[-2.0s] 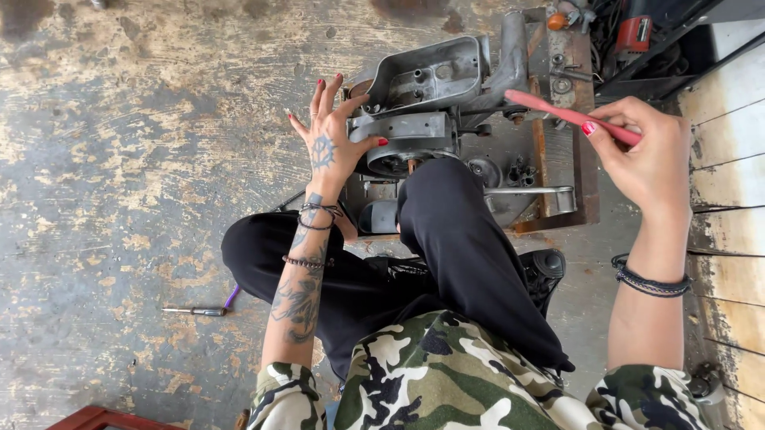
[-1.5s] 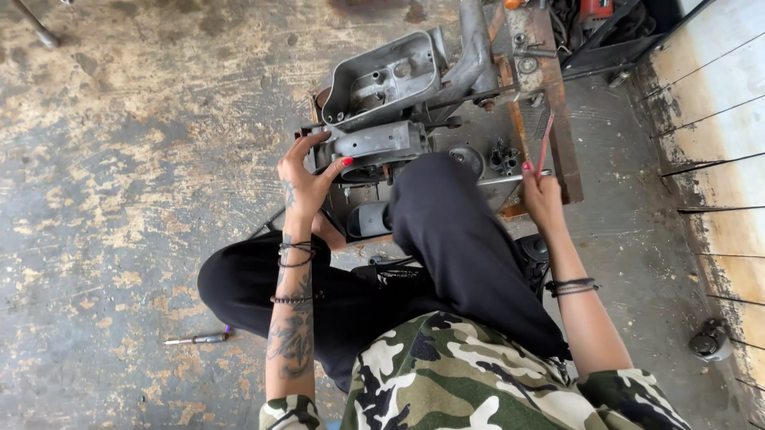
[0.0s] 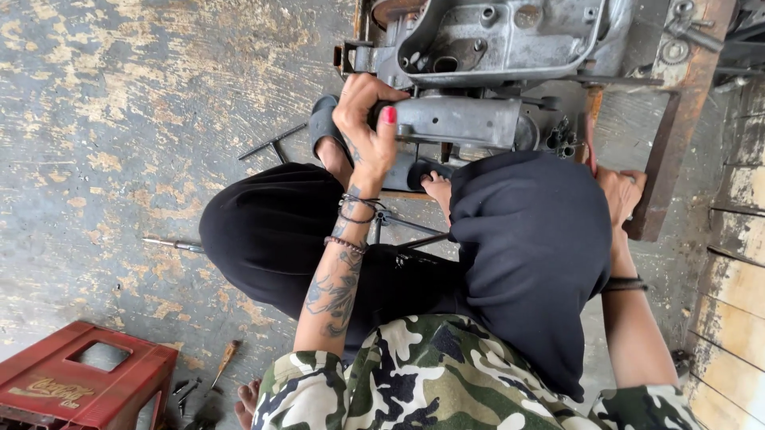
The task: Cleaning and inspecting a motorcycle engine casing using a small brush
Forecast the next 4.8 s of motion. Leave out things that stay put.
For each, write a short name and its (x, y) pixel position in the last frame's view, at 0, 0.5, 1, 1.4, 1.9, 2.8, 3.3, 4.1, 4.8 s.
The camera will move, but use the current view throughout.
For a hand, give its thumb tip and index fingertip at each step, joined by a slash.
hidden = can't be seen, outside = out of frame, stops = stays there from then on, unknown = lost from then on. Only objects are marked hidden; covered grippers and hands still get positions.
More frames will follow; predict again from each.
red toothbrush: (591, 153) (588, 148) (592, 146) (590, 141) (589, 139) (588, 151) (597, 167) outside (509, 180)
metal kick-start lever: hidden hidden (559, 177) (560, 176) (560, 173) (521, 169) (528, 179) (561, 180) (561, 180)
left hand: (387, 111)/(404, 104) (346, 96)/(361, 94) (402, 109)/(373, 69) (405, 112)/(372, 69) (407, 111)/(372, 69) (409, 100)/(376, 61) (407, 102)/(377, 62) (476, 61)/(464, 1) (508, 157)/(497, 49)
right hand: (594, 166)/(595, 191) (589, 159)/(588, 187) (590, 162)/(592, 184) (582, 162)/(590, 180) (583, 163)/(588, 185) (599, 170)/(593, 182) (621, 164)/(598, 187) outside (506, 200)/(511, 185)

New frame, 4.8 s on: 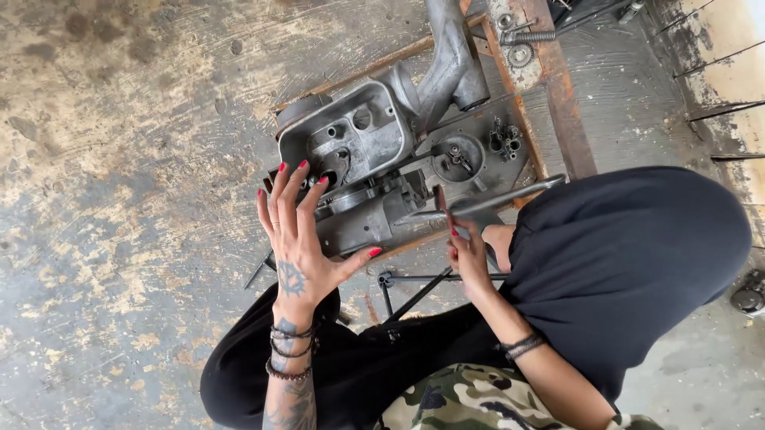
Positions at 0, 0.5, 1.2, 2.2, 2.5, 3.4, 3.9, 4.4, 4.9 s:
red toothbrush: (449, 219) (442, 222) (441, 246) (440, 227) (455, 212) (424, 244) (438, 224) (455, 210) (434, 222)
left hand: (386, 250)/(328, 183) (387, 243)/(331, 180) (379, 238)/(328, 181) (373, 245)/(334, 193) (373, 245)/(333, 193) (364, 255)/(336, 192) (361, 258)/(337, 201) (358, 260)/(334, 207) (357, 262)/(335, 207)
right hand: (456, 237)/(454, 221) (449, 233)/(442, 222) (452, 267)/(448, 255) (448, 240)/(447, 236) (455, 242)/(453, 233) (435, 269)/(432, 263) (451, 239)/(448, 232) (472, 232)/(465, 227) (447, 241)/(444, 233)

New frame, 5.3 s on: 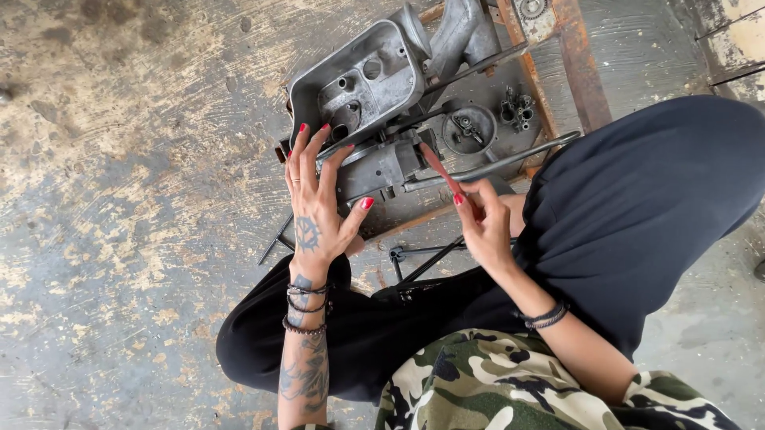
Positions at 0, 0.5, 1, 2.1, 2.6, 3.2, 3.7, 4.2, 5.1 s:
red toothbrush: (451, 182) (461, 175) (439, 194) (449, 181) (434, 187) (455, 185) (452, 184) (517, 99) (499, 113)
left hand: (376, 200)/(354, 150) (377, 200)/(355, 150) (372, 202)/(353, 148) (347, 208)/(351, 151) (330, 203)/(338, 148) (352, 198)/(349, 148) (359, 193)/(351, 143) (370, 187)/(351, 138) (404, 188)/(372, 153)
right hand: (460, 202)/(458, 193) (466, 195)/(466, 186) (451, 216)/(449, 208) (470, 189)/(466, 183) (448, 200)/(439, 190) (465, 210)/(458, 188) (462, 204)/(456, 189) (559, 110)/(565, 99) (529, 97)/(506, 99)

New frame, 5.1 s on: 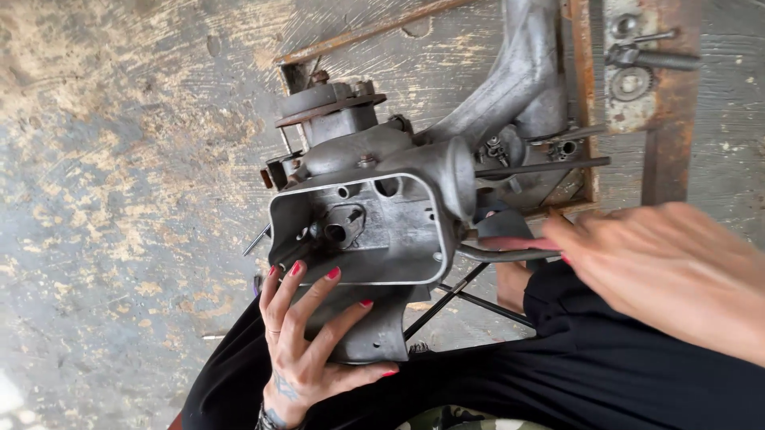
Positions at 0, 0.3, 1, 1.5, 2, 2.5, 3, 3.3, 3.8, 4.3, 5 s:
red toothbrush: (538, 244) (524, 263) (532, 259) (537, 237) (543, 261) (511, 233) (462, 279) (454, 282) (417, 272) (404, 271) (373, 280)
metal kick-start lever: (526, 256) (526, 256) (526, 256) (526, 256) (528, 247) (513, 259) (462, 344) stops
left hand: (398, 373)/(364, 305) (397, 371)/(362, 306) (391, 351)/(350, 293) (386, 357)/(348, 300) (389, 349)/(349, 298) (389, 356)/(350, 298) (353, 403)/(343, 327) (344, 405)/(326, 309) (336, 395)/(310, 304) stops
right hand: (584, 243)/(552, 224) (558, 281)/(566, 261) (564, 276)/(569, 258) (568, 284)/(556, 231) (573, 239)/(544, 218) (536, 255)/(547, 213) (514, 292)/(471, 266) (480, 310)/(471, 291) (429, 282)/(411, 272) (406, 270)/(402, 267) (375, 287)/(379, 293)

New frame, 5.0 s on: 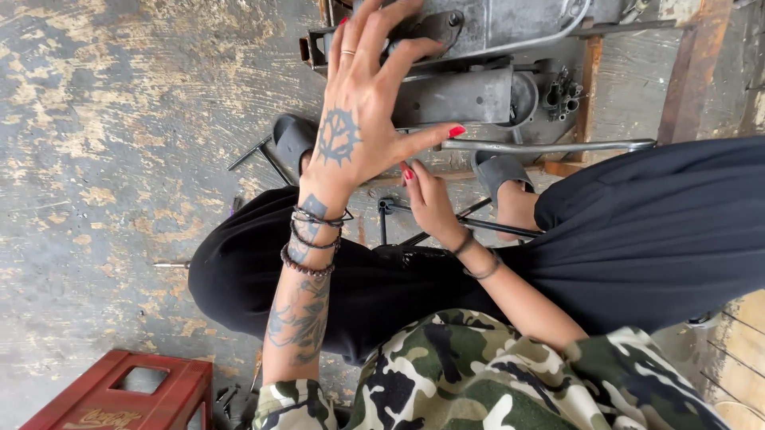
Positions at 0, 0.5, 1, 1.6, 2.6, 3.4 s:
red toothbrush: (404, 167) (387, 161) (488, 146) (426, 130) (504, 135) (484, 140)
left hand: (466, 126)/(437, 49) (404, 107)/(410, 39) (385, 123)/(412, 54) (390, 159)/(405, 87) (378, 158)/(381, 94) (409, 158)/(383, 76)
right hand: (407, 173)/(406, 184) (393, 177)/(390, 197) (495, 153)/(506, 172) (436, 134)/(440, 136) (510, 138)/(514, 148) (494, 157)/(496, 167)

